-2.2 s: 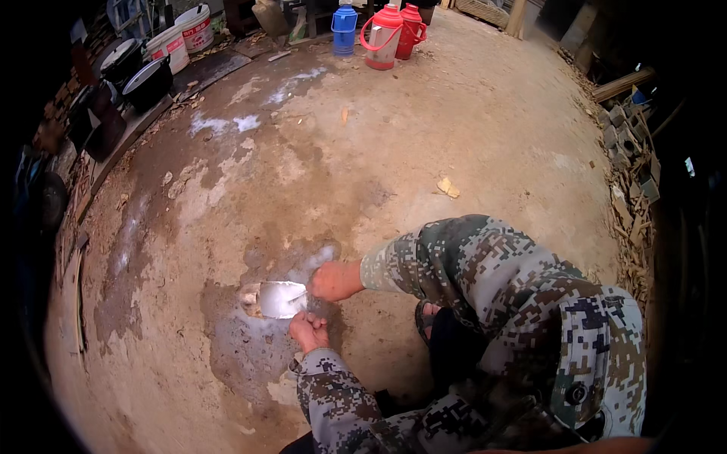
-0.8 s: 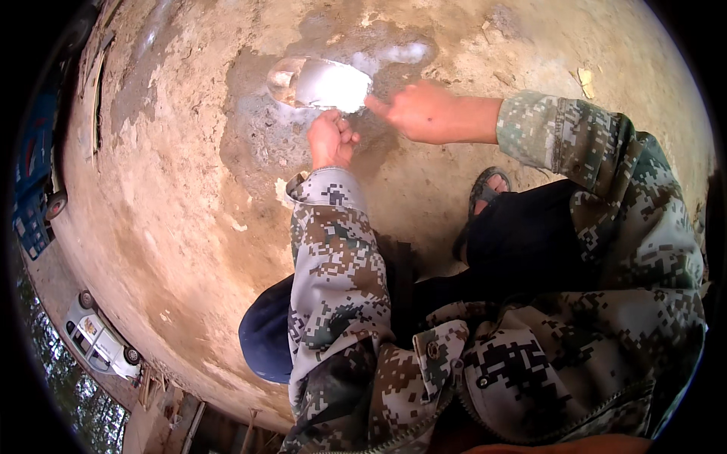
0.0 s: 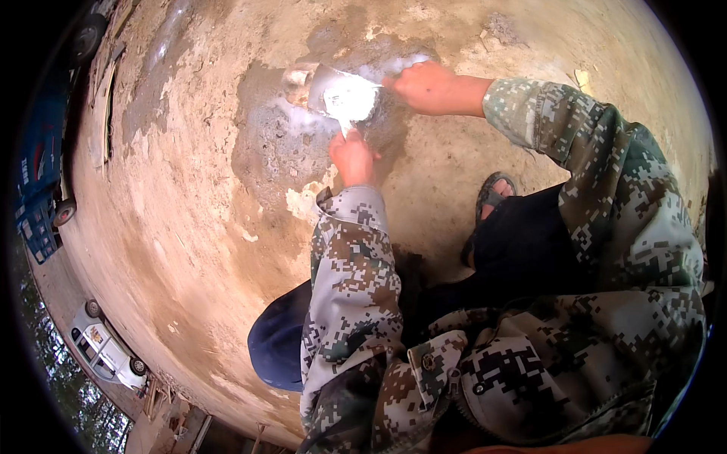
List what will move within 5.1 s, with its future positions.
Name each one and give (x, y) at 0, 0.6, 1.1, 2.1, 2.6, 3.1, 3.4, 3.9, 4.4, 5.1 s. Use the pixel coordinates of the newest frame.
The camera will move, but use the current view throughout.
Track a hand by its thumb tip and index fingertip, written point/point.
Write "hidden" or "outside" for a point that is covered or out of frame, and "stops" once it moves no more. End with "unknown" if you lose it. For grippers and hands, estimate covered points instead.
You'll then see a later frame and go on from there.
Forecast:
cut-open clear plastic bottle: (331, 92) (331, 92) (331, 92) (333, 95) (335, 97) (213, 194) (196, 277) (185, 394) (207, 242) (268, 157)
white paint-covered brush: (344, 111) (332, 109) (323, 102) (276, 25) (250, 33) (150, 154) (144, 235) (167, 321) (142, 171) (195, 112)
flat wooden stick with white paint: (381, 85) (382, 82) (403, 81) (358, 94) (381, 60) (373, 78) (377, 86) (373, 92) (371, 86) (387, 90)
left hand: (356, 128)/(363, 132) (342, 137)/(333, 136) (321, 134)/(328, 137) (273, 58)/(286, 67) (260, 55)/(275, 59) (159, 160)/(158, 169) (152, 250)/(151, 254) (180, 329)/(176, 328) (151, 194)/(147, 197) (204, 138)/(209, 138)
right hand: (418, 93)/(389, 80) (428, 86)/(403, 78) (457, 81)/(422, 81) (387, 108)/(379, 105) (429, 50)/(405, 49) (419, 66)/(392, 64) (426, 72)/(399, 70) (418, 72)/(391, 74) (425, 63)/(394, 67) (453, 75)/(422, 70)

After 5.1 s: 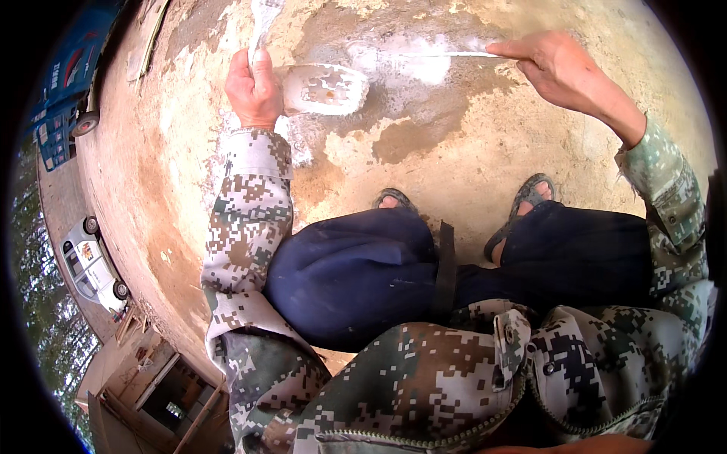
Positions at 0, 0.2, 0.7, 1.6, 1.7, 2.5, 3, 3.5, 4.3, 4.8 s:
cut-open clear plastic bottle: (320, 89) (353, 79) (377, 65) (374, 62) (365, 61) (366, 58) (371, 61) (368, 64) (380, 64) (376, 66)
white paint-covered brush: (260, 25) (304, 16) (333, 14) (323, 5) (317, 6) outside outside (317, 8) hidden hidden
flat wooden stick with white paint: (460, 53) (467, 64) (436, 60) (393, 57) (377, 61) (379, 63) (391, 68) (390, 54) (389, 33) (393, 31)
left hand: (262, 51)/(266, 54) (306, 32)/(307, 33) (339, 13)/(342, 19) (333, 3)/(339, 7) (326, 5)/(332, 9) (323, 4)/(330, 18) (320, 11)/(325, 21) (321, 11)/(328, 20) (317, 4)/(333, 16) (310, 11)/(324, 14)
right hand: (527, 59)/(498, 46) (520, 75)/(496, 62) (434, 68)/(437, 69) (429, 76)/(417, 64) (413, 80)/(402, 70) (408, 84)/(405, 84) (424, 84)/(420, 84) (431, 56)/(427, 59) (406, 17)/(404, 18) (400, 10)/(403, 11)

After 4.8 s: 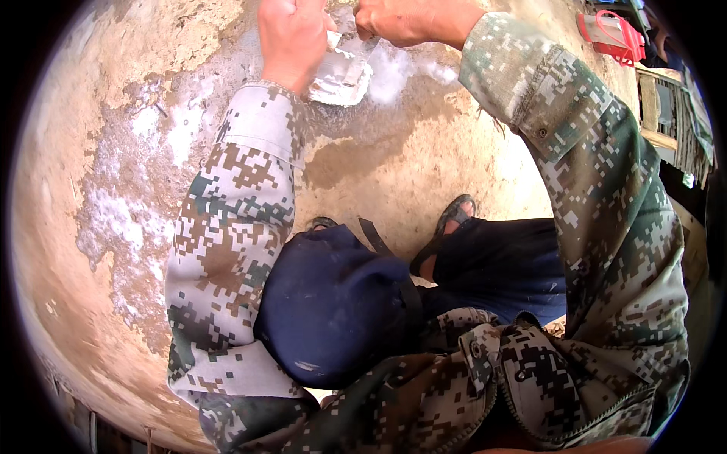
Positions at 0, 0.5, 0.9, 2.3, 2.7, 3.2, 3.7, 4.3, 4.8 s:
cut-open clear plastic bottle: (337, 77) (343, 73) (345, 69) (348, 76) (340, 73) (360, 81) (347, 83) (341, 78) (343, 76)
flat wooden stick with white paint: (366, 42) (374, 58) hidden (369, 91) (357, 84) (380, 98) (364, 93) (372, 92) (361, 81)
left hand: outside outside outside/(325, 1) outside/(317, 2) (293, 9)/(307, 21) (299, 16)/(317, 28) (296, 25)/(308, 35) (287, 16)/(299, 29) (292, 13)/(301, 24)
right hand: (386, 23)/(386, 24) (393, 46)/(382, 49) (404, 69)/(396, 68) (408, 113)/(401, 104) (391, 112)/(391, 111) (404, 124)/(397, 120) (378, 126)/(383, 121) (402, 117)/(400, 109) (400, 99)/(381, 84)

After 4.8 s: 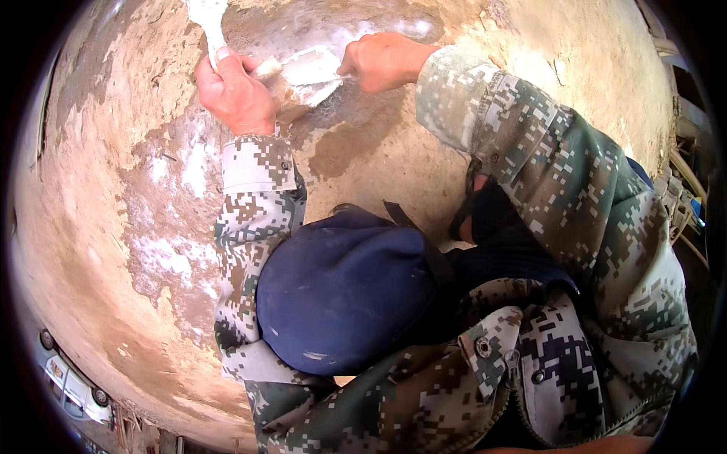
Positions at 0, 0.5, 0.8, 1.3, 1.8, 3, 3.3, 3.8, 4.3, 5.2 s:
cut-open clear plastic bottle: (300, 83) (302, 73) (304, 72) (292, 77) (285, 79) (299, 75) (299, 72) (294, 72) stops
white paint-covered brush: (211, 23) (239, 7) outside (226, 17) (221, 11) outside outside outside outside (244, 1)
flat wooden stick with white paint: (327, 75) (332, 74) (323, 72) (317, 64) (299, 81) (310, 86) (313, 81) (311, 80) (305, 86) (298, 93)
left hand: (222, 53)/(240, 55) (235, 23)/(249, 33) (232, 27)/(247, 37) (227, 29)/(239, 35) (214, 38)/(230, 48) (224, 34)/(236, 48) (227, 32)/(239, 42) (224, 34)/(235, 44) (220, 39)/(233, 49) (227, 41)/(236, 53)
right hand: (372, 79)/(350, 70) (367, 78)/(367, 74) (356, 78)/(349, 74) (361, 61)/(355, 65) (340, 94)/(327, 87) (339, 102)/(335, 100) (348, 96)/(336, 89) (350, 103)/(347, 104) (338, 104)/(335, 117) (327, 105)/(318, 117)

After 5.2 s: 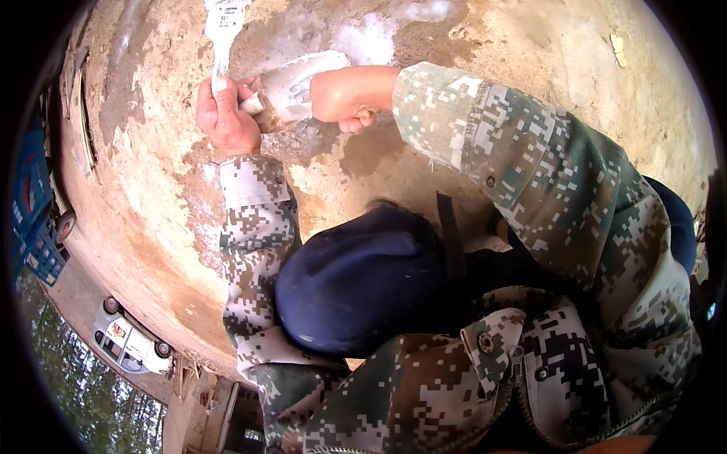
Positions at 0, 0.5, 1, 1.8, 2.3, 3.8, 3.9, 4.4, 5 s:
cut-open clear plastic bottle: (293, 89) (292, 90) (294, 91) (291, 98) (300, 94) (296, 93) (295, 94) (293, 101) (289, 104)
white paint-covered brush: (223, 36) (216, 40) (214, 42) (236, 72) (244, 71) (250, 64) (238, 60) (243, 71) (234, 79)
flat wooden stick with white paint: (309, 99) (331, 89) (332, 94) (327, 108) (347, 81) (333, 107) (338, 84) (345, 72) (327, 91)
left hand: (221, 78)/(236, 81) (215, 78)/(232, 84) (214, 79)/(233, 84) (234, 116)/(250, 110) (247, 114)/(260, 105) (255, 107)/(264, 98) (245, 103)/(258, 95) (250, 108)/(264, 98) (245, 120)/(260, 110)
right hand: (337, 107)/(336, 115) (359, 90)/(354, 95) (370, 84)/(348, 85) (368, 86)/(344, 98) (379, 55)/(362, 68) (376, 114)/(356, 92) (377, 92)/(362, 77) (378, 57)/(359, 63) (363, 73)/(366, 71)

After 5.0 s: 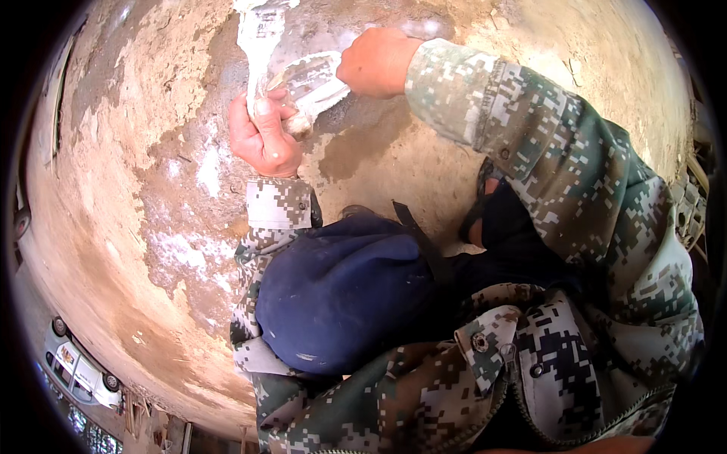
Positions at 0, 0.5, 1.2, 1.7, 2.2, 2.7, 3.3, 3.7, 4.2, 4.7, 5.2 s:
cut-open clear plastic bottle: (309, 89) (303, 81) (305, 81) (308, 79) (311, 78) (312, 77) (311, 78) (313, 70) (311, 79) stops
white paint-covered brush: (259, 50) (236, 23) (229, 41) (232, 42) (236, 40) (240, 33) (237, 34) (239, 34) (240, 39) (239, 50) hidden
flat wooden stick with white paint: (332, 90) (321, 96) (367, 75) (342, 53) (369, 55) (365, 71) (360, 74) (324, 107) (346, 42) (331, 56) (335, 40)
left hand: (261, 94)/(273, 91) (232, 60)/(247, 62) (231, 43)/(244, 47) (240, 38)/(248, 37) (244, 35)/(252, 33) (244, 40)/(254, 42) (241, 46)/(252, 49) (244, 44)/(252, 45) stops
right hand: (373, 78)/(372, 77) (359, 101)/(350, 93) (401, 83)/(390, 62) (339, 55)/(344, 48) (362, 51)/(366, 46) (363, 63)/(369, 58) (354, 73)/(354, 66) (330, 110)/(321, 101) (342, 55)/(335, 50) (338, 59)/(329, 60) (340, 46)/(331, 45)

